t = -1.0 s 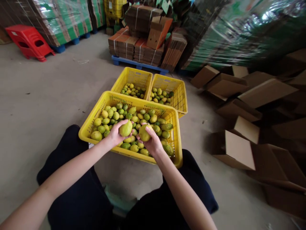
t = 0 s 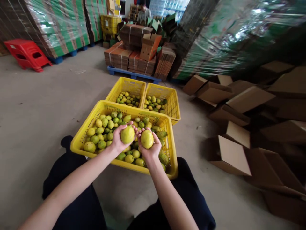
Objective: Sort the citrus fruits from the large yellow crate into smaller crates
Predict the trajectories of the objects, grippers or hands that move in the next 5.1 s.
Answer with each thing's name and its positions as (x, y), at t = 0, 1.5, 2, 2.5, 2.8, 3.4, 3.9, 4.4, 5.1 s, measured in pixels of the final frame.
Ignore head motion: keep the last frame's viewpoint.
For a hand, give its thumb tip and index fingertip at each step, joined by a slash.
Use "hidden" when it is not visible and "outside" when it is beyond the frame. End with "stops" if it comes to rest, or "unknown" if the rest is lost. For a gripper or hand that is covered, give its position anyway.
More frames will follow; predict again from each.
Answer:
yellow-green lemon: (127, 135) (128, 141) (155, 139) (141, 138) (137, 138) (135, 135) (136, 145) (135, 143) (139, 138)
round yellow lemon: (147, 139) hidden (133, 144) (126, 137) (124, 138) (121, 134) (119, 139) (124, 140) (125, 136)
left hand: (128, 127)/(130, 124) (128, 130)/(137, 131) (132, 138)/(135, 135) (128, 147)/(128, 130) (125, 148)/(126, 130) (122, 131)/(125, 125) (118, 128)/(125, 132) (123, 134)/(130, 136) (128, 146)/(125, 130)
right hand: (151, 131)/(148, 129) (120, 146)/(126, 137) (148, 139)/(151, 132) (133, 144)/(139, 131) (130, 145)/(139, 131) (137, 138)/(136, 132) (136, 135)/(134, 138) (136, 133)/(134, 138) (132, 142)/(142, 131)

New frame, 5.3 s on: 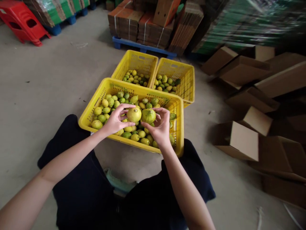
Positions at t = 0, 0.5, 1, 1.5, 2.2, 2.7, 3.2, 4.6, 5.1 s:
yellow-green lemon: (148, 116) (144, 115) (142, 116) (139, 118) (156, 119) (152, 119) (135, 126) hidden hidden
round yellow lemon: (134, 114) (129, 112) (129, 114) (127, 116) (136, 113) (136, 113) (112, 119) hidden hidden
left hand: (135, 126)/(134, 108) (128, 112)/(131, 103) (132, 112)/(129, 110) (127, 110)/(129, 108) (135, 104)/(140, 99) (133, 104)/(140, 98) (111, 114)/(114, 110) unknown
right hand: (142, 122)/(154, 112) (145, 116)/(148, 110) (138, 117)/(139, 115) (142, 116)/(140, 114) (164, 109)/(160, 107) (159, 110)/(155, 107) (138, 111)/(138, 118) (156, 156)/(156, 150) (148, 151)/(152, 143)

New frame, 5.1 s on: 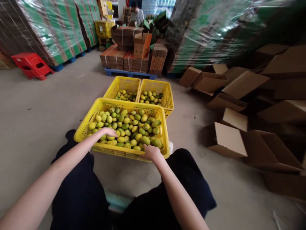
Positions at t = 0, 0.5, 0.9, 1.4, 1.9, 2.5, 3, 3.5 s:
large green lemon: hidden hidden hidden hidden (103, 120) (107, 120) (107, 120) (115, 124)
left hand: (121, 127)/(121, 130) (130, 131)/(129, 126) (127, 131)/(125, 125) (130, 138)/(129, 133) (100, 113)/(111, 117) (104, 114)/(112, 118) (105, 118)/(111, 116) (119, 129)/(118, 118)
right hand: (138, 156)/(142, 149) (135, 153)/(136, 148) (126, 162)/(126, 150) (131, 162)/(131, 150) (135, 132)/(134, 131) (132, 133)/(133, 130) (134, 131)/(134, 128) (127, 125)/(131, 121)

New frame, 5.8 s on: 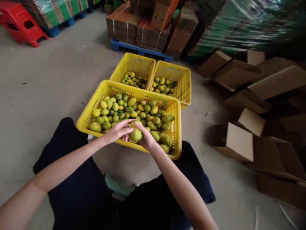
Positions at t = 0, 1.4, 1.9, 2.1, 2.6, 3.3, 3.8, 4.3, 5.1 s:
large green lemon: (136, 132) (144, 121) (143, 120) (143, 120) (139, 128) (145, 125) (145, 126) (147, 127) (142, 120)
small yellow lemon: hidden (132, 119) (130, 120) (130, 121) (127, 123) (123, 119) (122, 121) (119, 121) (117, 118)
left hand: (134, 128)/(136, 119) (131, 120)/(134, 112) (133, 125)/(130, 114) (133, 125)/(130, 114) (128, 113)/(129, 124) (121, 111)/(127, 111) (123, 112)/(127, 115) (122, 112)/(124, 116) (117, 115)/(121, 112)
right hand: (137, 120)/(131, 124) (140, 122)/(143, 114) (136, 125)/(142, 113) (136, 124)/(142, 112) (140, 117)/(136, 121) (150, 114)/(144, 116) (153, 113)/(141, 118) (148, 114)/(146, 119) (144, 123)/(142, 116)

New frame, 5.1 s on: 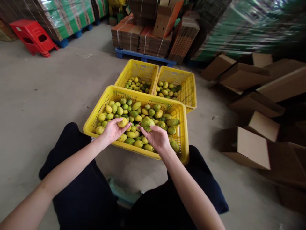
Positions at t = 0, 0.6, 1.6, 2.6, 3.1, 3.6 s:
large green lemon: (148, 124) (151, 122) (150, 130) (172, 143) (164, 167) hidden
left hand: (123, 120)/(126, 117) (119, 113)/(134, 120) (124, 118)/(126, 121) unknown
right hand: (150, 127)/(148, 120) (159, 119)/(146, 123) (153, 119)/(149, 121) (174, 134)/(169, 135) (163, 157)/(157, 158) unknown

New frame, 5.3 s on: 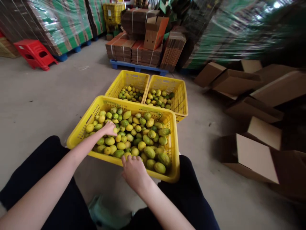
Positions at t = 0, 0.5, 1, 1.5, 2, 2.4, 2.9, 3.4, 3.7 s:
oblong greenish lemon: hidden (124, 146) (128, 159) (123, 155) (131, 147) (116, 178) (106, 192) (111, 178) (133, 139)
large pointed yellow lemon: (127, 115) (127, 115) (128, 113) (129, 111) (101, 142) (95, 163) (85, 167) (89, 165) (117, 131)
left hand: (117, 135)/(116, 130) (125, 136)/(131, 149) (133, 113)/(130, 113) (133, 111)/(130, 113) (97, 156)/(111, 142) (92, 182)/(104, 152) (90, 196)/(95, 161) (89, 190)/(93, 158) (111, 150)/(119, 124)
right hand: (122, 169)/(123, 156) (122, 154)/(124, 139) (130, 168)/(128, 154) (131, 166)/(126, 154) (128, 152)/(131, 141) (109, 192)/(121, 164) (88, 218)/(114, 171) (97, 190)/(119, 166) (122, 153)/(136, 134)

